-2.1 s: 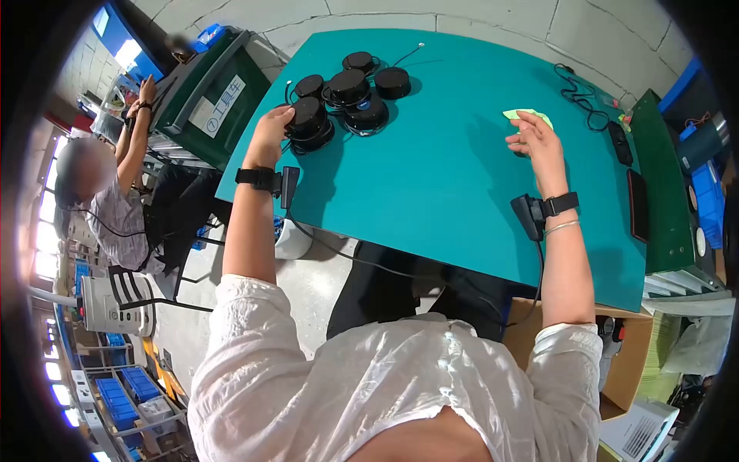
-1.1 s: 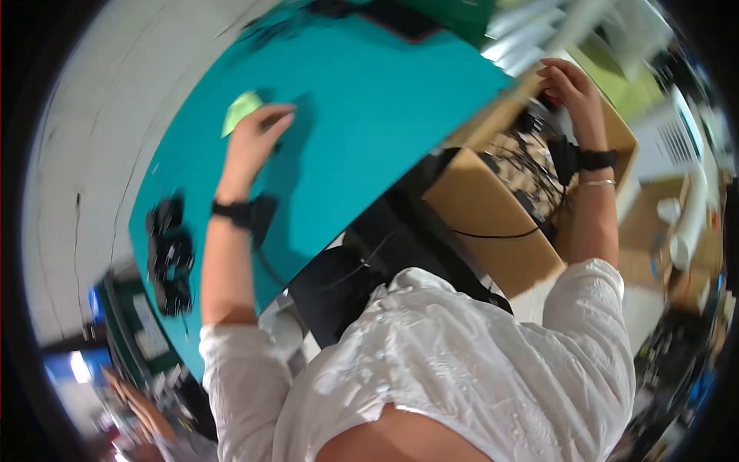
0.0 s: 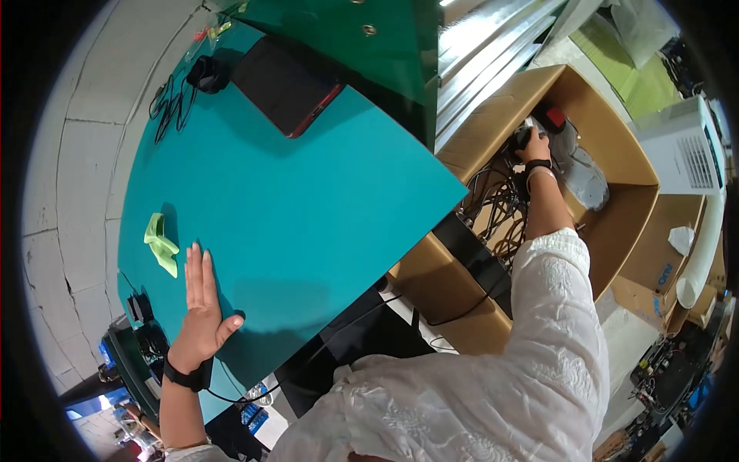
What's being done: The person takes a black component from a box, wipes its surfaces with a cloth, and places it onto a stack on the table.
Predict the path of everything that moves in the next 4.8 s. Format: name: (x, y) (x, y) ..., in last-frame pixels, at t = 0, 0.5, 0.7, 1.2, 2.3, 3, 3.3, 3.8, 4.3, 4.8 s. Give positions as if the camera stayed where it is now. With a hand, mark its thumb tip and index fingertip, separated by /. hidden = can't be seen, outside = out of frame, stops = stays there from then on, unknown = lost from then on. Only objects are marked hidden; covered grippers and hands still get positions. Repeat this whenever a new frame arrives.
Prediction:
black round component with cable: (525, 136) (577, 184) (517, 333) (128, 377) (135, 326) (136, 324) (133, 320) (129, 320) (134, 318) (125, 317)
left hand: (244, 318)/(203, 253) (244, 312)/(203, 253) (232, 320)/(203, 264) (103, 358)/(98, 340) (124, 327)/(126, 304) (132, 329)/(133, 300) (141, 331)/(123, 302) (144, 333)/(121, 304) (141, 328)/(121, 300) (125, 329)/(115, 307)
right hand: (518, 153)/(530, 127) (563, 196)/(592, 170) (509, 336)/(587, 284) (149, 373)/(112, 372) (154, 336)/(120, 302) (154, 319)/(115, 328) (142, 325)/(118, 291) (142, 329)/(115, 303) (149, 318)/(113, 297) (139, 302)/(126, 283)

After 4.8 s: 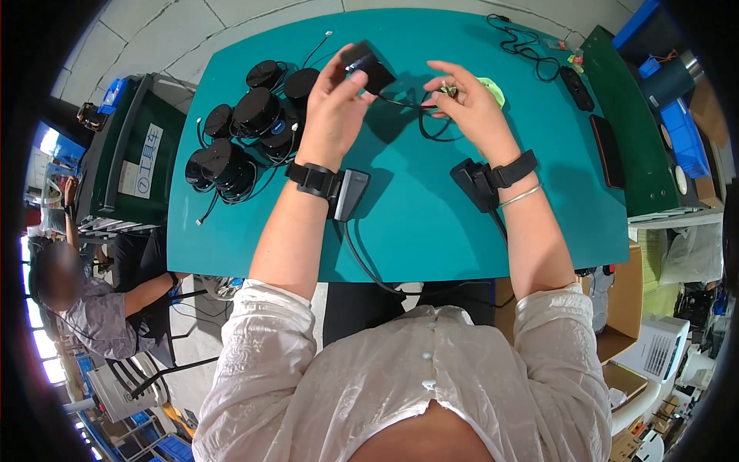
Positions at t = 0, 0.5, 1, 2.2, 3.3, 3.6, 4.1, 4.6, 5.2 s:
black round component with cable: (368, 69) (323, 65) (397, 87) (385, 98) (415, 97) (421, 95) (404, 97) (416, 107) (426, 108)
light green cloth: (491, 92) (491, 92) (469, 100) (393, 89) (406, 62) (438, 118) (394, 86) (403, 75) (432, 68)
left hand: (361, 75)/(357, 47) (288, 66)/(333, 52) (391, 95)/(391, 54) (391, 104)/(385, 63) (417, 125)/(405, 61) (420, 129)/(409, 52) (407, 118)/(398, 63) (411, 133)/(399, 65) (439, 133)/(421, 95)
right hand: (432, 94)/(430, 66) (424, 144)/(406, 134) (476, 87)/(480, 79) (431, 94)/(412, 77) (437, 75)/(416, 63) (439, 76)/(421, 68) (411, 115)/(401, 106) (433, 76)/(413, 64) (440, 77)/(435, 59)

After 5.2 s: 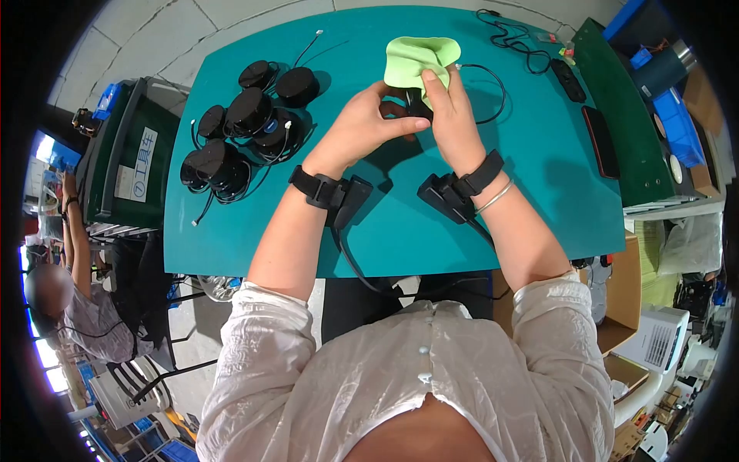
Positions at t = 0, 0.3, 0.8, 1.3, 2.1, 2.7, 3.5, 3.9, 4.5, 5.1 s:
black round component with cable: (416, 102) (415, 91) (385, 84) (360, 58) (366, 65) (378, 67) (374, 69) (364, 60) (404, 79) (389, 76)
light green cloth: (420, 62) (433, 51) (393, 71) (405, 100) (367, 92) (368, 91) (383, 87) (415, 93) (436, 83) (415, 103)
left hand: (429, 126)/(412, 90) (416, 121)/(396, 69) (403, 106)/(384, 67) (323, 64)/(359, 53) (326, 66)/(367, 62) (337, 69)/(378, 63) (383, 84)/(377, 62) (318, 66)/(378, 54) (395, 84)/(395, 72) (374, 74)/(376, 73)
right hand: (429, 71)/(424, 53) (436, 64)/(417, 62) (409, 95)/(404, 71) (426, 93)/(404, 74) (380, 132)/(356, 96) (384, 114)/(357, 80) (415, 97)/(386, 81) (440, 95)/(418, 75) (406, 91)/(428, 42) (401, 85)/(398, 69)

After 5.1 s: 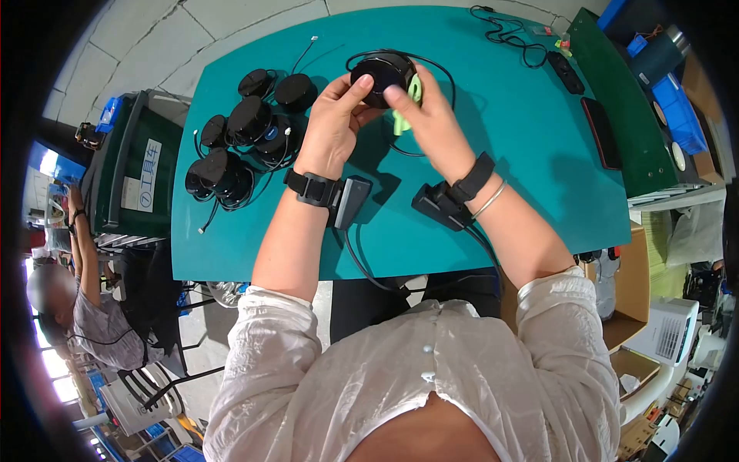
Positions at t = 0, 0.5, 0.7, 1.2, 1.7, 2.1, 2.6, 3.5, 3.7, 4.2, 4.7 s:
black round component with cable: (382, 79) (393, 108) (383, 95) (392, 94) (388, 85) (406, 114) (373, 90) (384, 80) (399, 82) (388, 86) (387, 88)
light green cloth: (408, 104) (429, 99) (410, 111) (418, 90) (424, 76) (430, 84) (483, 98) stops
left hand: (367, 77)/(370, 76) (395, 98)/(386, 68) (376, 81)/(364, 69) (398, 111)/(388, 72) (370, 77)/(376, 66) (399, 113)/(396, 80) (376, 98)/(369, 64) (374, 82)/(370, 68) (387, 88)/(352, 55) (385, 87)/(377, 73) (392, 96)/(378, 66)
right hand: (393, 87)/(391, 71) (397, 116)/(393, 81) (386, 96)/(401, 71) (397, 110)/(397, 50) (403, 82)/(405, 67) (438, 61)/(435, 73) (448, 56)/(448, 43) (389, 99)/(406, 75) (408, 89)/(417, 57) (395, 93)/(404, 58) (397, 102)/(393, 57)

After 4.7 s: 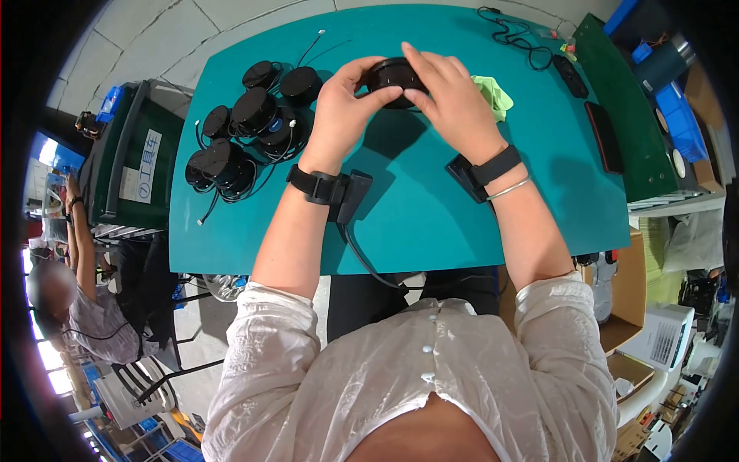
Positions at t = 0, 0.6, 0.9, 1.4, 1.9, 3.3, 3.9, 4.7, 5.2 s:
black round component with cable: (396, 83) (401, 90) (402, 88) (409, 76) (398, 79) (400, 126) (389, 99) (395, 92) (426, 65)
left hand: (400, 92)/(387, 61) (402, 86)/(399, 72) (399, 88)/(397, 78) (396, 81)/(398, 71) (383, 76)/(384, 64) (388, 93)/(418, 95) (370, 75)/(401, 70) (371, 69)/(386, 78) (393, 85)/(389, 37)
right hand: (405, 98)/(403, 53) (409, 95)/(409, 59) (403, 96)/(401, 53) (416, 83)/(431, 49) (407, 89)/(413, 54) (452, 65)/(434, 67) (428, 103)/(413, 89) (396, 122)/(407, 61) (418, 97)/(447, 36)

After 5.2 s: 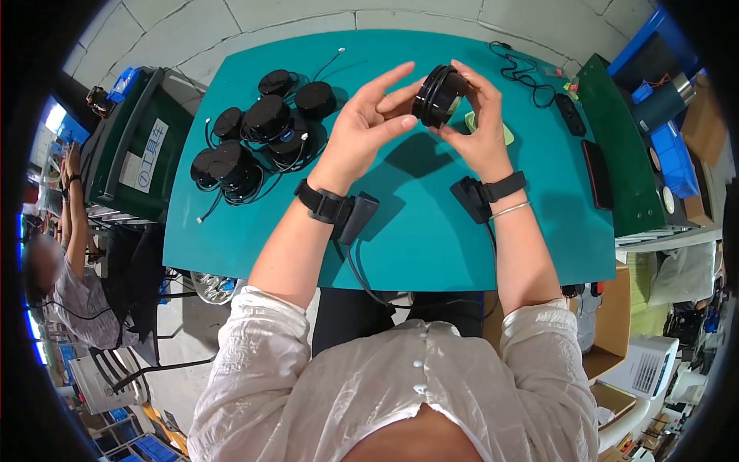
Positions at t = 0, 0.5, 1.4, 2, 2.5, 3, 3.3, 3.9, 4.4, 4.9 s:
black round component with cable: (440, 97) (456, 90) (408, 111) (415, 118) (319, 78) (309, 86) stops
left hand: (410, 114)/(411, 67) (396, 109)/(404, 62) (401, 107)/(403, 91) (395, 106)/(409, 105) (306, 57)/(313, 60) (294, 74)/(292, 82) (297, 62)/(296, 59) (450, 197)/(452, 160) (438, 204)/(451, 156) (442, 208)/(442, 152)
right hand: (428, 126)/(463, 73) (498, 88)/(441, 79) (418, 142)/(421, 75) (414, 151)/(431, 73) (424, 127)/(439, 75) (429, 122)/(439, 81) (435, 117)/(442, 82) (608, 237)/(605, 227) (567, 313)/(571, 316) (568, 287)/(583, 285)

